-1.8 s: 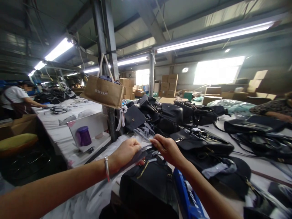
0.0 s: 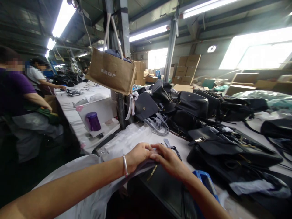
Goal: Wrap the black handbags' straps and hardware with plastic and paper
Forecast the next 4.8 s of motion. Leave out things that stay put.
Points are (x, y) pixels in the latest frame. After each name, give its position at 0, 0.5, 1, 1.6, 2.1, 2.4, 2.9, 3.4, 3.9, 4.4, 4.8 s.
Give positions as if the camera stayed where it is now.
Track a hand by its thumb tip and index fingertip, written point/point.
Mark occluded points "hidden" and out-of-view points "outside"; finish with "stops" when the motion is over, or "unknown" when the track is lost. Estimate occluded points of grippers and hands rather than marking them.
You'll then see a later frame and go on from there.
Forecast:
black backpack with gold zipper: (164, 187) (164, 187) (164, 187) (164, 187) (164, 187) (164, 187) (164, 187) (164, 187) (166, 178) stops
clear plastic strap sleeve: (139, 170) (127, 196) (132, 205) (140, 200) (148, 189) (147, 187) (148, 181) (147, 169) (151, 160) (154, 156) (157, 155)
right hand: (152, 156)/(151, 150) (161, 166)/(163, 170) (155, 173)/(157, 175) (151, 175)/(151, 177) (156, 168)/(157, 170) (153, 168)/(154, 169) (153, 165)/(153, 167) (156, 154)/(155, 157) (160, 147)/(160, 152) (164, 144)/(163, 149) (163, 146)/(162, 150)

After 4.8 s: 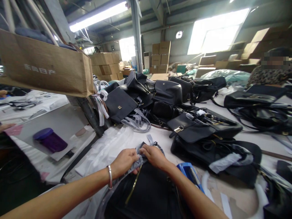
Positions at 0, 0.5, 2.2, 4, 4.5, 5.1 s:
black backpack with gold zipper: (146, 192) (148, 194) (147, 177) (147, 177) (147, 177) (149, 173)
clear plastic strap sleeve: (136, 164) (137, 164) (152, 126) (144, 123) (143, 123) (146, 124)
left hand: (141, 157)/(139, 161) (144, 156)/(145, 159) (136, 110)/(136, 107) (158, 131)/(164, 130) (155, 132)/(157, 134) (154, 134)/(154, 140)
right hand: (142, 150)/(142, 155) (143, 147)/(142, 153) (160, 144)/(159, 149) (152, 142)/(155, 145) (151, 144)/(153, 141) (156, 149)/(156, 155)

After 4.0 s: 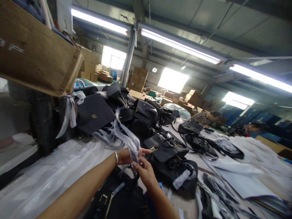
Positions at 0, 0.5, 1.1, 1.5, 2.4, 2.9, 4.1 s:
black backpack with gold zipper: (121, 201) (121, 201) (123, 202) (124, 202) (125, 211) (123, 213) (124, 213)
clear plastic strap sleeve: (129, 141) (126, 141) (129, 141) (130, 144) (128, 151) (128, 154) (131, 154)
left hand: (143, 151)/(147, 150) (137, 152)/(138, 154) (137, 153)/(134, 160) (138, 157)/(134, 163) (134, 168)/(131, 175) (133, 172)/(131, 179) (131, 162)/(132, 171)
right hand: (134, 163)/(136, 166) (133, 165)/(134, 161) (135, 170)/(133, 177) (138, 170)/(134, 176) (135, 179)/(134, 175) (136, 186)/(137, 182) (141, 180)/(139, 178)

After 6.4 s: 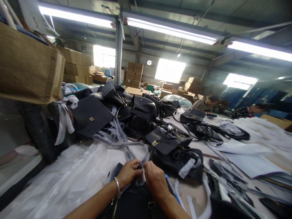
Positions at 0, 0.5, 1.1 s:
black backpack with gold zipper: (135, 204) (132, 200) (131, 199)
left hand: (143, 173)/(144, 168) (137, 176)/(142, 171) (137, 171)/(133, 178)

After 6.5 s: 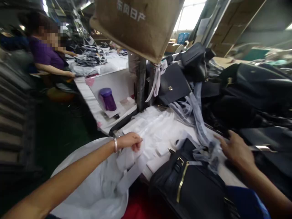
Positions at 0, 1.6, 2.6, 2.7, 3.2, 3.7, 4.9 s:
black backpack with gold zipper: (194, 189) (194, 189) (194, 189) (194, 189) (183, 190) (178, 182) (183, 186)
white wrapping paper sheet: hidden hidden (132, 211) (161, 206) (159, 178) (156, 147) (184, 175)
left hand: (146, 141)/(142, 148) (110, 180)/(110, 176) (126, 194)/(130, 184) (146, 196)/(154, 185) (164, 174)/(162, 171) (156, 149)/(158, 147) (189, 180)/(195, 173)
right hand: (219, 135)/(229, 133) (197, 188)/(192, 176) outside (168, 216)/outside (174, 171)/(180, 184) (178, 170)/(180, 160) (191, 166)/(190, 164)

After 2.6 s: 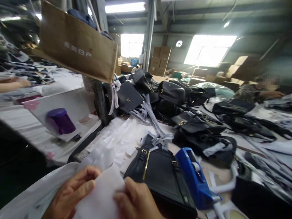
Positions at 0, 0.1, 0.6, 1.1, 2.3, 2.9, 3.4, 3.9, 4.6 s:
black backpack with gold zipper: (160, 176) (160, 176) (155, 177) (148, 171) (152, 172) (151, 173) (152, 175) (151, 176) (153, 172)
white wrapping paper sheet: (101, 196) (124, 178) (125, 167) (119, 145) (139, 153) (141, 153) (141, 155) (140, 156) (140, 152)
left hand: (92, 184)/(97, 180) (110, 175)/(119, 170) (127, 161)/(127, 162) (119, 146)/(122, 145) (139, 152)/(145, 148) (143, 153)/(148, 151) (142, 151)/(146, 150) (142, 151)/(145, 150) (142, 149)/(147, 156)
right hand: (117, 196)/(120, 203) (129, 181)/(134, 189) (138, 159)/(143, 165) (136, 152)/(137, 147) (142, 145)/(142, 144) (143, 144)/(144, 141) (143, 145)/(143, 145) (145, 144)/(144, 146) (143, 146)/(145, 150)

